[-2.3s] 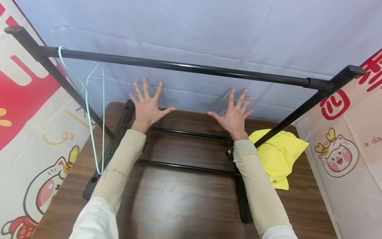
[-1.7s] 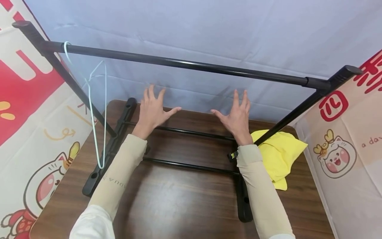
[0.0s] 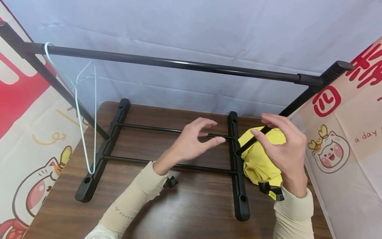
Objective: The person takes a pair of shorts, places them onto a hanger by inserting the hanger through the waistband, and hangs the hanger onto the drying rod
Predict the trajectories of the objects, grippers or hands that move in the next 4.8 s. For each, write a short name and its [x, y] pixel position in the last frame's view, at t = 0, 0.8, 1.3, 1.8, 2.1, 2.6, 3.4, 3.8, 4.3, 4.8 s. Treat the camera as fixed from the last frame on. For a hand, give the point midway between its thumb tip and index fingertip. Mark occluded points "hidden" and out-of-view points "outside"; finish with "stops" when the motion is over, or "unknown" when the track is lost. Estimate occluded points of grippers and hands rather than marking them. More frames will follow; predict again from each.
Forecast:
yellow shorts: [261, 158] [261, 158] [261, 158] [261, 158] [269, 147] [273, 148] [274, 154] [282, 155] [317, 151] [340, 148]
left hand: [224, 131] [270, 153] [282, 155] [279, 153] [276, 151] [268, 147] [274, 156] [281, 158] [292, 159] [281, 164]
right hand: [261, 124] [300, 132] [305, 137] [300, 145] [297, 152] [293, 157] [284, 155] [289, 155] [305, 157] [306, 164]

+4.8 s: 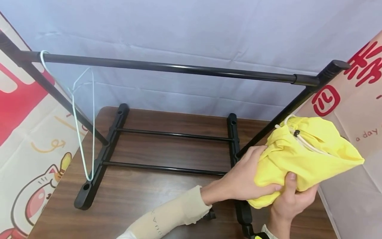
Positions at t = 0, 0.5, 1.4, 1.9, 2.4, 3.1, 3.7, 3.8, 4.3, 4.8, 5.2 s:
yellow shorts: [301, 158] [244, 151] [209, 149] [206, 152] [220, 151] [211, 151] [201, 151] [198, 151] [199, 152] [205, 149] [206, 146]
left hand: [280, 166] [234, 157] [208, 148] [208, 153] [181, 136] [213, 143] [196, 138] [193, 139] [194, 141] [180, 139] [171, 131]
right hand: [304, 166] [256, 161] [220, 150] [212, 152] [230, 151] [218, 152] [234, 141] [231, 143] [218, 146] [240, 141] [244, 137]

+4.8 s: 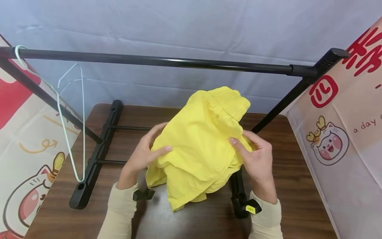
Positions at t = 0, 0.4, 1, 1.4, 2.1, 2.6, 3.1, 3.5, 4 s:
yellow shorts: [200, 146] [201, 144] [193, 153] [189, 159] [189, 151] [191, 148] [193, 135] [192, 126] hidden
left hand: [175, 136] [165, 128] [195, 126] [202, 134] [168, 119] [166, 113] [152, 102] [136, 84] unknown
right hand: [236, 136] [241, 132] [210, 147] [202, 154] [231, 150] [245, 134] [266, 114] [274, 104] unknown

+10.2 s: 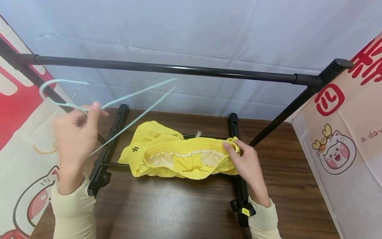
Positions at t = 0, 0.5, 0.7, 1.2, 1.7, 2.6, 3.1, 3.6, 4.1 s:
yellow shorts: [181, 155] [181, 155] [182, 156] [181, 156] [182, 157] [188, 156] [184, 155] [183, 157] [191, 154]
light blue hanger: [104, 118] [151, 132] [161, 134] [171, 138] [179, 157] [183, 159] [174, 146] [177, 151] [190, 137]
left hand: [107, 109] [149, 128] [156, 129] [163, 136] [170, 159] [173, 167] [166, 151] [172, 151] [141, 131]
right hand: [229, 146] [229, 147] [229, 148] [229, 149] [231, 148] [247, 145] [232, 155] [224, 156] [246, 146]

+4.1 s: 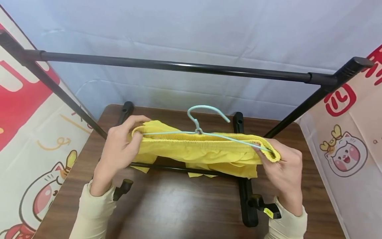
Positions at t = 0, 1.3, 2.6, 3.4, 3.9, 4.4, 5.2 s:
yellow shorts: [200, 150] [189, 134] [201, 148] [196, 156] [187, 163] [185, 165] [171, 167]
light blue hanger: [200, 133] [174, 96] [228, 129] [210, 145] [196, 152] [195, 157] [152, 145]
left hand: [148, 125] [124, 113] [142, 136] [166, 150] [165, 165] [159, 166] [119, 176]
right hand: [257, 144] [247, 136] [264, 141] [253, 151] [250, 152] [256, 142] [277, 117]

